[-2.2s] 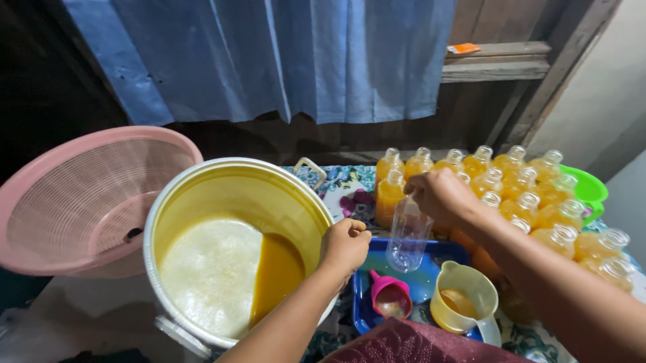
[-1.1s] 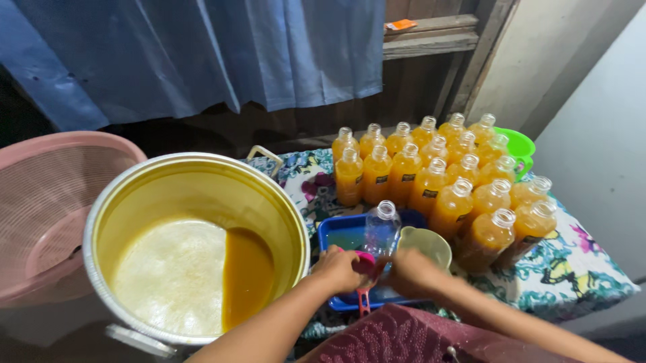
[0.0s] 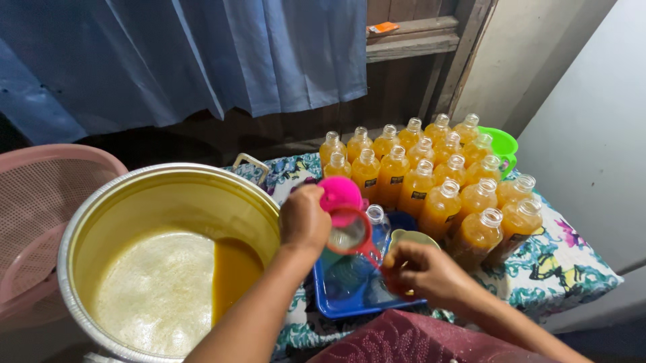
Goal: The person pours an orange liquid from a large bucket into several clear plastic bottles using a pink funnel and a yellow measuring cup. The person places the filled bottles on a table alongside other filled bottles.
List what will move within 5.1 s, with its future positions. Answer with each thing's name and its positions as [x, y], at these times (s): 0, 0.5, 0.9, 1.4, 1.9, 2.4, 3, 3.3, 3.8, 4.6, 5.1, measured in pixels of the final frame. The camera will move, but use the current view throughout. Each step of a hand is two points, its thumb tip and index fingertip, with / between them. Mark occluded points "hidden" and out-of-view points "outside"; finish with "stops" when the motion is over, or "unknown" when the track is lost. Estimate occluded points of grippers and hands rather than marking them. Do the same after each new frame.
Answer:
pink funnel: [339, 195] [374, 187] [380, 201] [365, 200] stops
small red strainer: [348, 233] [391, 165] [381, 190] [375, 198] [372, 197] [370, 197] [364, 199] stops
yellow measuring cup: [412, 248] [412, 248] [412, 248] [412, 248] [412, 248] [428, 241] [439, 186] [425, 187] stops
left hand: [318, 202]/[323, 195] [351, 189]/[357, 179] [357, 197]/[361, 194] [373, 218]/[370, 231] [377, 225]/[382, 230] [370, 221]/[373, 230] [361, 221]/[364, 230] [362, 220]/[364, 230] [360, 221]/[366, 236] stops
right hand: [393, 278]/[389, 270] [436, 215]/[428, 207] [420, 232]/[414, 227] [399, 242]/[396, 238] [428, 255]/[442, 249] [450, 227]/[448, 223] [432, 152]/[435, 143] [411, 153]/[407, 141] stops

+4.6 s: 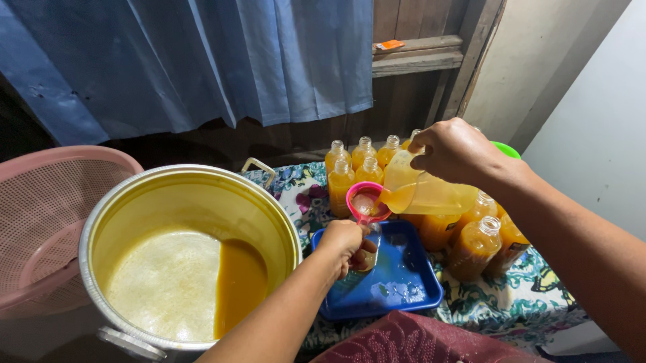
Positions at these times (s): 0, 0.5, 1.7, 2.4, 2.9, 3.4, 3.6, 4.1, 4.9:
yellow measuring cup: [428, 189] [427, 187] [423, 186] [417, 189] [414, 187] [411, 184] [411, 183] [408, 182] [392, 181]
right hand: [419, 163]/[413, 149] [416, 164]/[411, 148] [412, 164]/[405, 149] [409, 166]/[401, 152] [408, 164]/[398, 150] [409, 164]/[398, 150] [407, 164]/[397, 148] [404, 165]/[394, 151] [397, 163]/[385, 151]

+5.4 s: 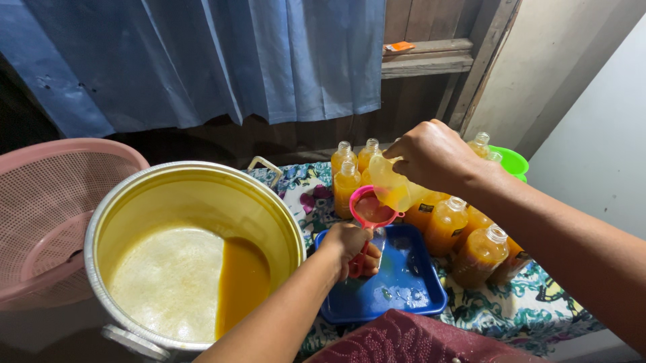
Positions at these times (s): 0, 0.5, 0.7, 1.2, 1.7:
yellow measuring cup: [402, 183] [401, 178] [414, 166] [345, 137] [276, 200]
left hand: [368, 228]/[374, 247] [368, 230]/[372, 246] [364, 230]/[369, 242] [332, 173]/[334, 184] [261, 201]/[265, 211]
right hand: [399, 166]/[386, 153] [398, 161]/[388, 151] [413, 143]/[408, 128] [374, 142]/[372, 110] [268, 226]/[271, 208]

